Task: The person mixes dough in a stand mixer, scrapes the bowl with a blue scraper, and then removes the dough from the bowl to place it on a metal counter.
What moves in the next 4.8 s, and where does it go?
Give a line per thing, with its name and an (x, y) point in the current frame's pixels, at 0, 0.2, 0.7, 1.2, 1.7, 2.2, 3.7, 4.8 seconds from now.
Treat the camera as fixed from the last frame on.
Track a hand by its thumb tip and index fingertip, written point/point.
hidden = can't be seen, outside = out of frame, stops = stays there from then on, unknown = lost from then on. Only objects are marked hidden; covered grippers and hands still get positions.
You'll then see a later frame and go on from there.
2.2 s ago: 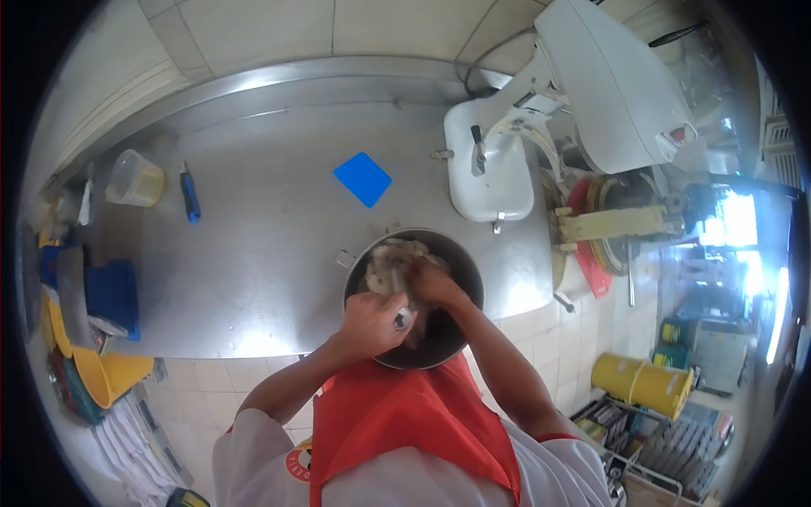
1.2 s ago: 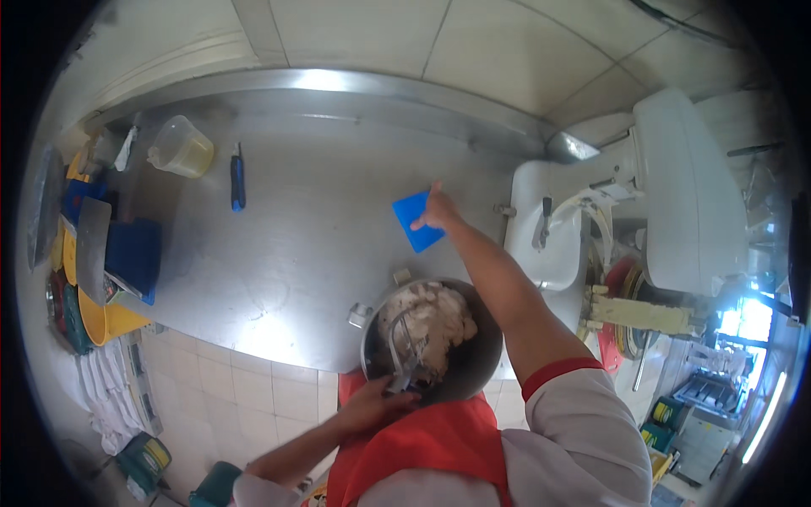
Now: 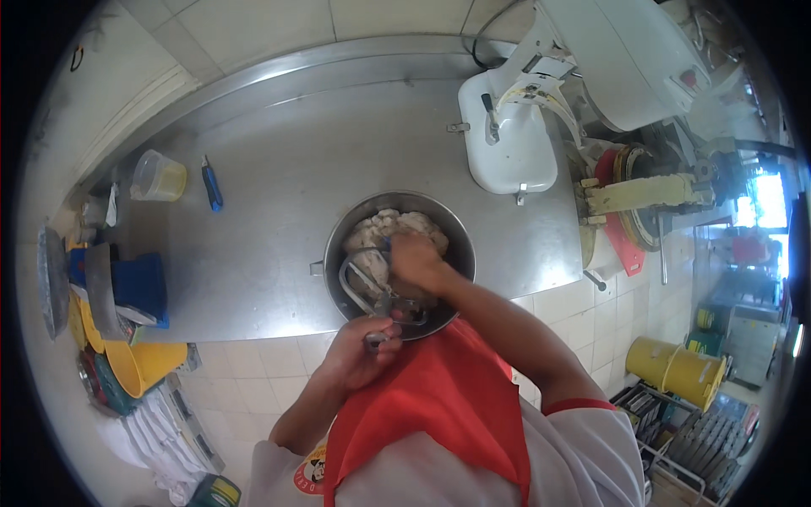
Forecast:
metal mixer paddle: (375, 285) (365, 281) (381, 280) (341, 259) (383, 124) hidden hidden (400, 150)
blue plastic scraper: (390, 251) (405, 227) (496, 259) (463, 278) (392, 274) (416, 340) (481, 435) (514, 184)
left hand: (384, 324)/(398, 318) (353, 340)/(376, 324) (342, 342)/(336, 293) (295, 318)/(275, 264) (361, 146)/(360, 126) (394, 153)/(391, 134) (458, 465)/(462, 454) (321, 251)/(319, 248)
right hand: (398, 258)/(397, 248) (410, 235)/(413, 221) (503, 257)/(508, 249) (469, 276)/(475, 259) (381, 274)/(399, 246) (415, 306)/(422, 299) (505, 477)/(511, 472) (519, 200)/(526, 174)

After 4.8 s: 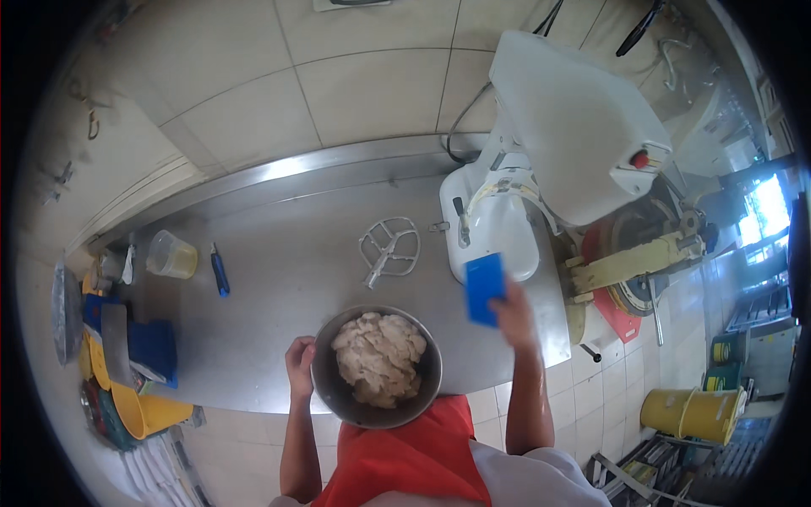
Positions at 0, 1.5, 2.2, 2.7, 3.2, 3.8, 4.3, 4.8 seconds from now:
steel mixing bowl: (376, 366) (422, 405) (460, 386) (448, 358) (435, 354) (367, 366) (358, 381) (392, 353)
metal mixer paddle: (388, 250) (388, 250) (388, 250) (388, 250) (388, 250) (388, 250) (400, 239) (385, 361)
blue plastic scraper: (485, 289) (477, 252) stops
lump of pale dough: (379, 359) (408, 407) (431, 361) (475, 354) (487, 345) stops
left hand: (313, 347)/(312, 342) (403, 397)/(399, 394) (428, 372)/(419, 370) (472, 348)/(459, 340) (450, 348)/(440, 344) (314, 387)/(304, 392) (312, 401)/(303, 403) (341, 372)/(329, 375)
right hand: (493, 301)/(502, 273) (389, 372)/(393, 369) (405, 359)/(403, 348) (503, 357)/(495, 349) (463, 358)/(455, 346) (448, 313)/(445, 300) (387, 275)/(395, 270) (411, 391)/(422, 386)

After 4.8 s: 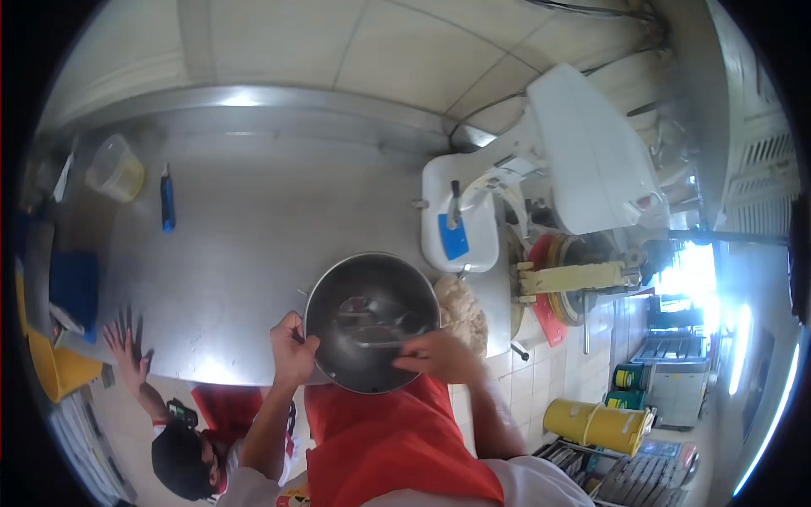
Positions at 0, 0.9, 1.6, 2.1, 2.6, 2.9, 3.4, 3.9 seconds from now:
steel mixing bowl: (371, 322) (521, 261) (506, 228) (503, 231) stops
metal mixer paddle: (374, 330) (510, 240) stops
lump of pale dough: (460, 317) (460, 317) (460, 317) (460, 317) (450, 333) (423, 344) (427, 327) (437, 318)
left hand: (311, 338)/(298, 340) (537, 303)/(519, 288) (534, 276)/(529, 253) (487, 281)/(482, 260) (446, 322)/(438, 300) (439, 381)/(435, 363) (448, 314)/(441, 294) (455, 336)/(424, 301)
right hand: (399, 364)/(406, 360) (560, 241)/(562, 230) (556, 216)/(555, 212) (571, 238)/(568, 236) (467, 312)/(455, 305) (419, 342)/(415, 324) (437, 311)/(449, 289) (463, 302)/(441, 289)

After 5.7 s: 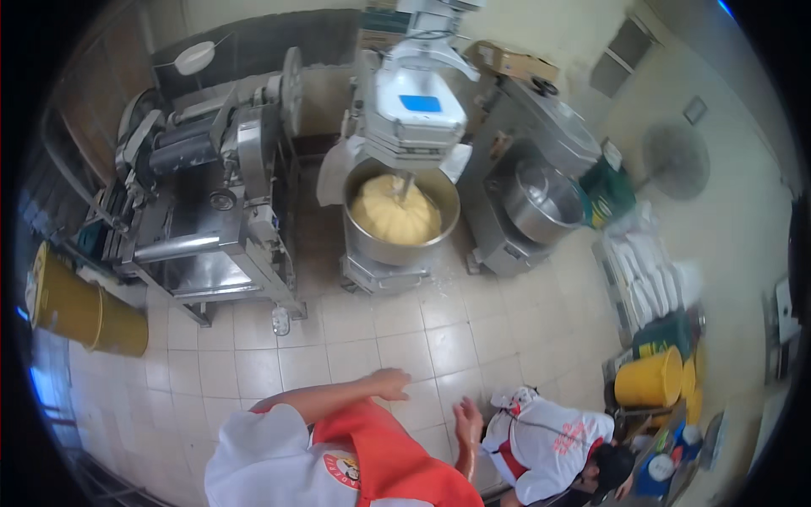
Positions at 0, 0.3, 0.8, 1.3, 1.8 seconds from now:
left hand: (411, 403)/(410, 386) (359, 328)/(353, 315) (330, 340)/(318, 340) (326, 332)/(316, 333) (324, 322)/(314, 322)
right hand: (455, 412)/(465, 404) (393, 270)/(409, 262) (383, 254)/(413, 255) (390, 236)/(400, 247) (413, 231)/(414, 233)

